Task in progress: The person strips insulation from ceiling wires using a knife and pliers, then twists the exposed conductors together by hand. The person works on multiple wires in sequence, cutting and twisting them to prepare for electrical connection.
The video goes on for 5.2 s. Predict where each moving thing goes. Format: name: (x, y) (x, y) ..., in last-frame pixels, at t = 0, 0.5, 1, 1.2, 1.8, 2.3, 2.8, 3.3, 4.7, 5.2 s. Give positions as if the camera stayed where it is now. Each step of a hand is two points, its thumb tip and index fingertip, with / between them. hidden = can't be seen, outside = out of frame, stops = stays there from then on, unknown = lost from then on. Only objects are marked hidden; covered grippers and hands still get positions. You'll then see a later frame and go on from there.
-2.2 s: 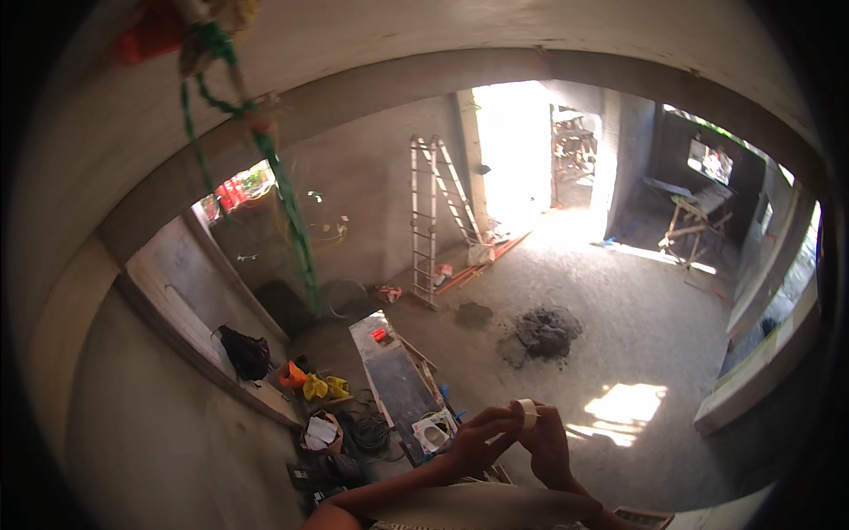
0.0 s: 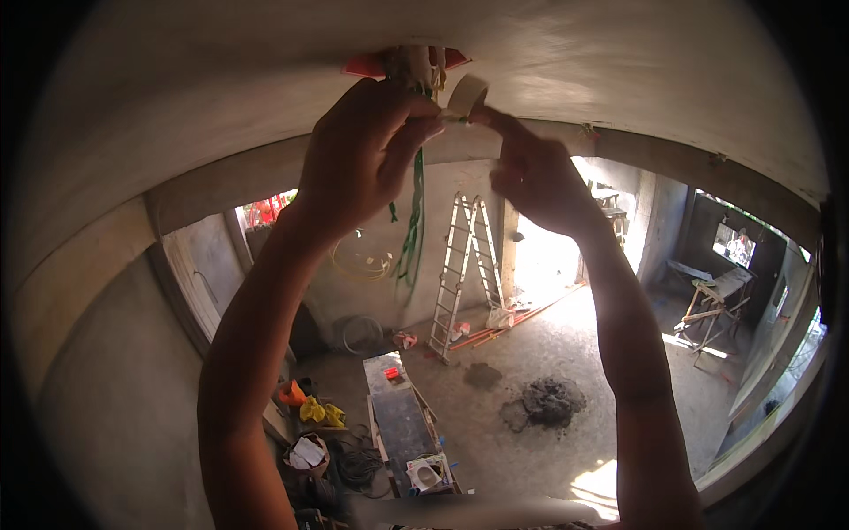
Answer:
roll of beige masking tape: (467, 98) (470, 162) (484, 168) (494, 91) (476, 169) (494, 206) (531, 116) (513, 154) (471, 119) (497, 122)
bundle of green electrical wires: (419, 132) (429, 98) (437, 97) (437, 96) (415, 102) (423, 105) (434, 105) (433, 103) (435, 98) (445, 92)
left hand: (429, 134)/(438, 118) (436, 137)/(442, 122) (449, 134)/(449, 120) (461, 142)/(464, 128) (452, 141)/(452, 129) (452, 146)/(454, 137) (457, 148)/(457, 142) (448, 150)/(452, 136) (444, 150)/(444, 136) (461, 142)/(473, 132)
right hand: (499, 185)/(477, 120) (486, 245)/(474, 168) (492, 249)/(479, 192) (518, 145)/(498, 85) (481, 230)/(480, 173) (493, 298)/(486, 211) (527, 215)/(523, 131) (511, 231)/(496, 144) (472, 147)/(470, 135) (512, 139)/(494, 131)

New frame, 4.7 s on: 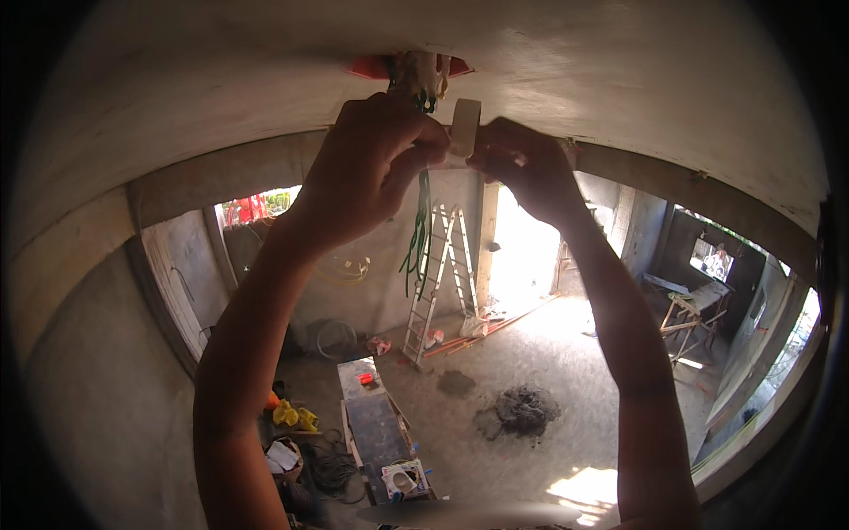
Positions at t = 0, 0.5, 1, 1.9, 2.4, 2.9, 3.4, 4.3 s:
roll of beige masking tape: (464, 129) (490, 133) (452, 144) (466, 156) (470, 107) (472, 142) (453, 154) (464, 141)
bundle of green electrical wires: (426, 106) (441, 102) (428, 98) (431, 108) (427, 151) (441, 151) (433, 152) (424, 101)
left hand: (438, 157)/(439, 143) (453, 151)/(467, 141) (444, 132)/(450, 123) (439, 139)/(449, 125) (425, 127)/(435, 116) (440, 143)/(450, 129) (431, 124)/(436, 112) (435, 136)/(437, 127)
right hand: (463, 156)/(462, 145) (504, 151)/(486, 142) (473, 142)/(471, 151) (469, 141)/(454, 167) (468, 133)/(469, 122) (480, 150)/(454, 150) (450, 154)/(441, 176) (465, 190)/(484, 147)

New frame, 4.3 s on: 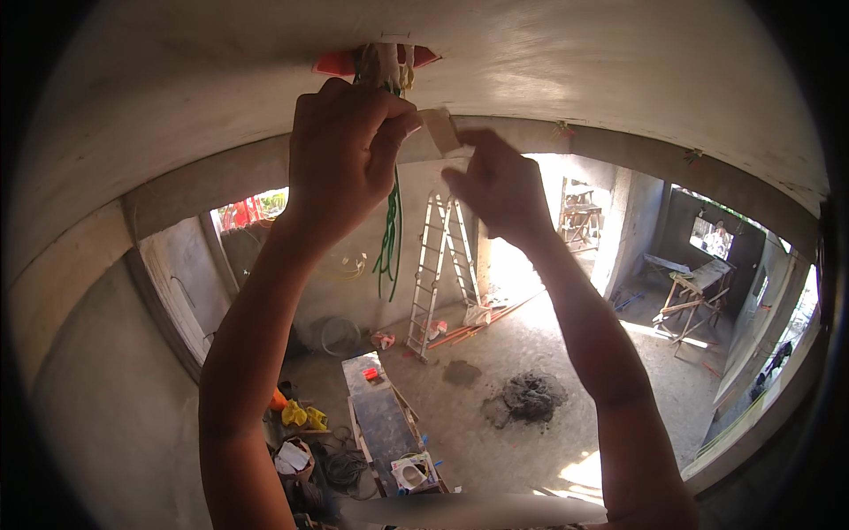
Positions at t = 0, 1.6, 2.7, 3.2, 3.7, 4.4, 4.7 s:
roll of beige masking tape: (442, 130) (512, 364) (597, 475) (565, 475) (570, 482) (509, 470) (477, 483)
blue-handled pliers: hidden hidden (432, 481) (432, 481) (432, 481) (432, 481) (426, 510)
right hand: (446, 180)/(463, 134) (523, 374)/(519, 361) (593, 470)/(589, 469) (565, 473)/(565, 469) (567, 479)/(573, 471) (505, 483)/(506, 467) (477, 495)/(468, 475)

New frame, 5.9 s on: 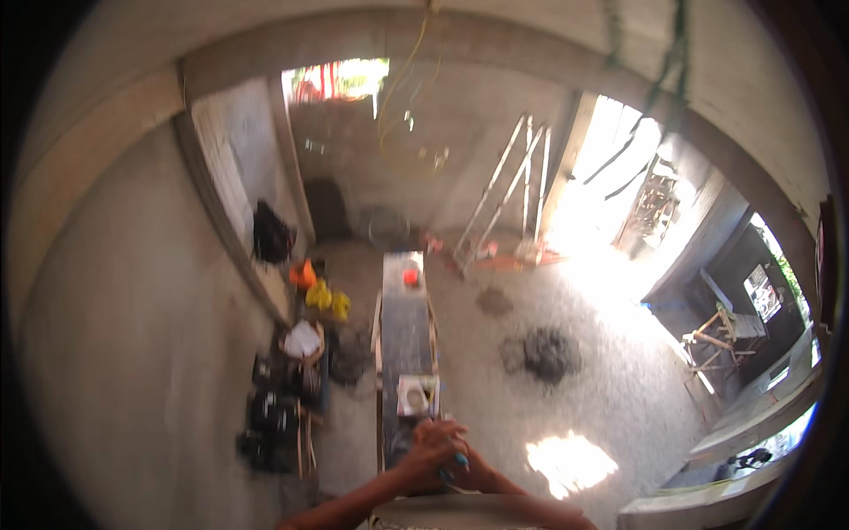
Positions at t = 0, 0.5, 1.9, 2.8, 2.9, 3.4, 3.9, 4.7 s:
blue-handled pliers: (454, 461) (485, 438) hidden hidden hidden hidden hidden hidden
bundle of green electrical wires: (674, 60) (674, 60) (674, 60) (674, 60) (674, 60) (674, 60) (674, 60) (612, 50)
left hand: (452, 471)/(460, 455) (419, 469)/(422, 449) (386, 491)/(384, 486) (389, 493)/(387, 487) (387, 492)/(385, 485) (353, 332)/(354, 311) outside outside
right hand: (437, 471)/(430, 451) (474, 464)/(479, 434) (415, 482)/(401, 465) (414, 470)/(398, 455) (415, 470)/(399, 455) (440, 431)/(441, 409) (613, 408)/(641, 373) (529, 29)/(543, 4)

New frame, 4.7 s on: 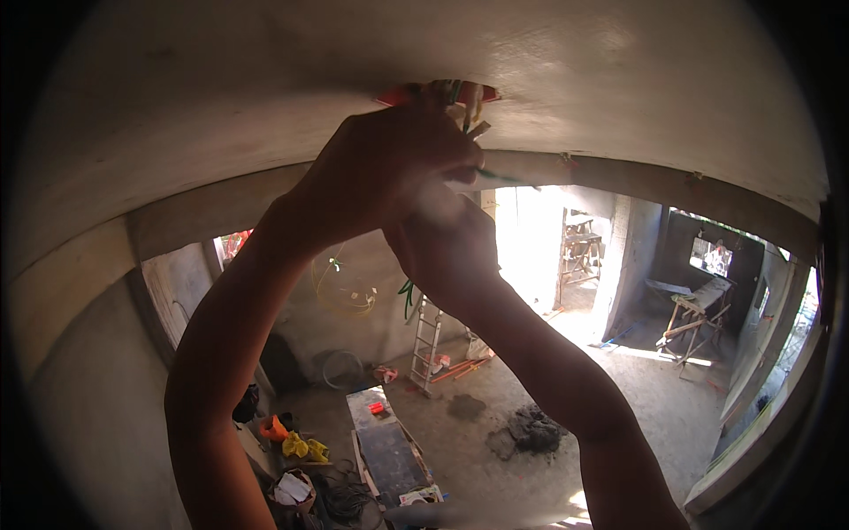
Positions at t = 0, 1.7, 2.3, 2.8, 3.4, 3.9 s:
bundle of green electrical wires: (475, 167) (492, 161) (483, 159) (467, 159) (448, 155) (447, 161)
left hand: (447, 172)/(466, 154) (487, 158)/(486, 156) (475, 151)/(495, 142) (473, 162)/(473, 142) (451, 150)/(448, 139) (439, 152)/(443, 140)
right hand: (396, 227)/(400, 208) (531, 185)/(534, 187) (516, 215)/(526, 193) (524, 172)/(530, 168) (479, 182)/(496, 166) (485, 189)/(490, 182)

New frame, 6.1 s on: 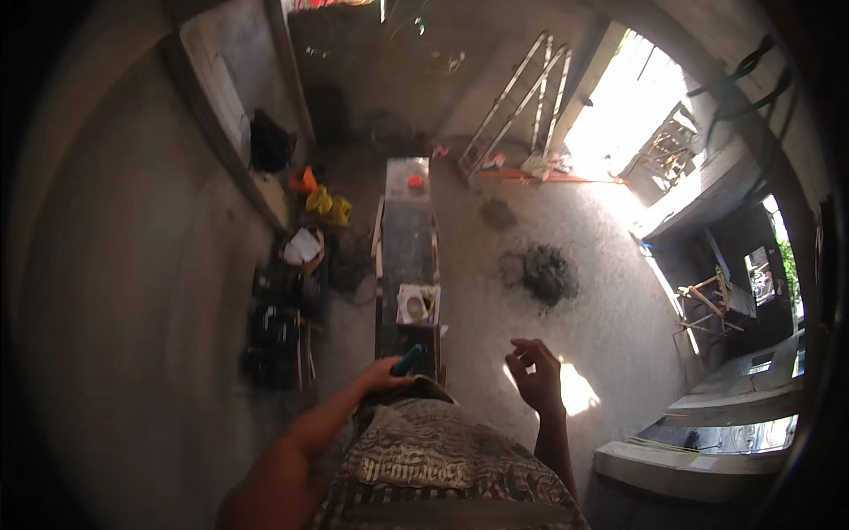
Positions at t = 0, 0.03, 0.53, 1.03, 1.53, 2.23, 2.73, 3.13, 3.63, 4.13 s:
blue-handled pliers: (407, 360) (407, 364) (365, 379) (467, 367) (498, 367) (745, 152) (770, 77) (766, 70) (660, 207) (713, 198)
bundle of green electrical wires: (743, 95) (743, 95) (743, 95) (743, 95) (743, 95) hidden hidden hidden outside outside
left hand: (409, 382)/(401, 371) (413, 387)/(403, 377) (388, 388)/(387, 380) (476, 403)/(493, 387) (480, 336)/(504, 281) unknown
right hand: (509, 360)/(515, 348) (509, 362)/(514, 350) (498, 400)/(500, 388) (490, 394)/(474, 384) (485, 430)/(500, 377) (713, 218)/(740, 177) (711, 144)/(727, 111) (714, 132)/(738, 106) (625, 237)/(652, 227) (673, 211)/(710, 171)

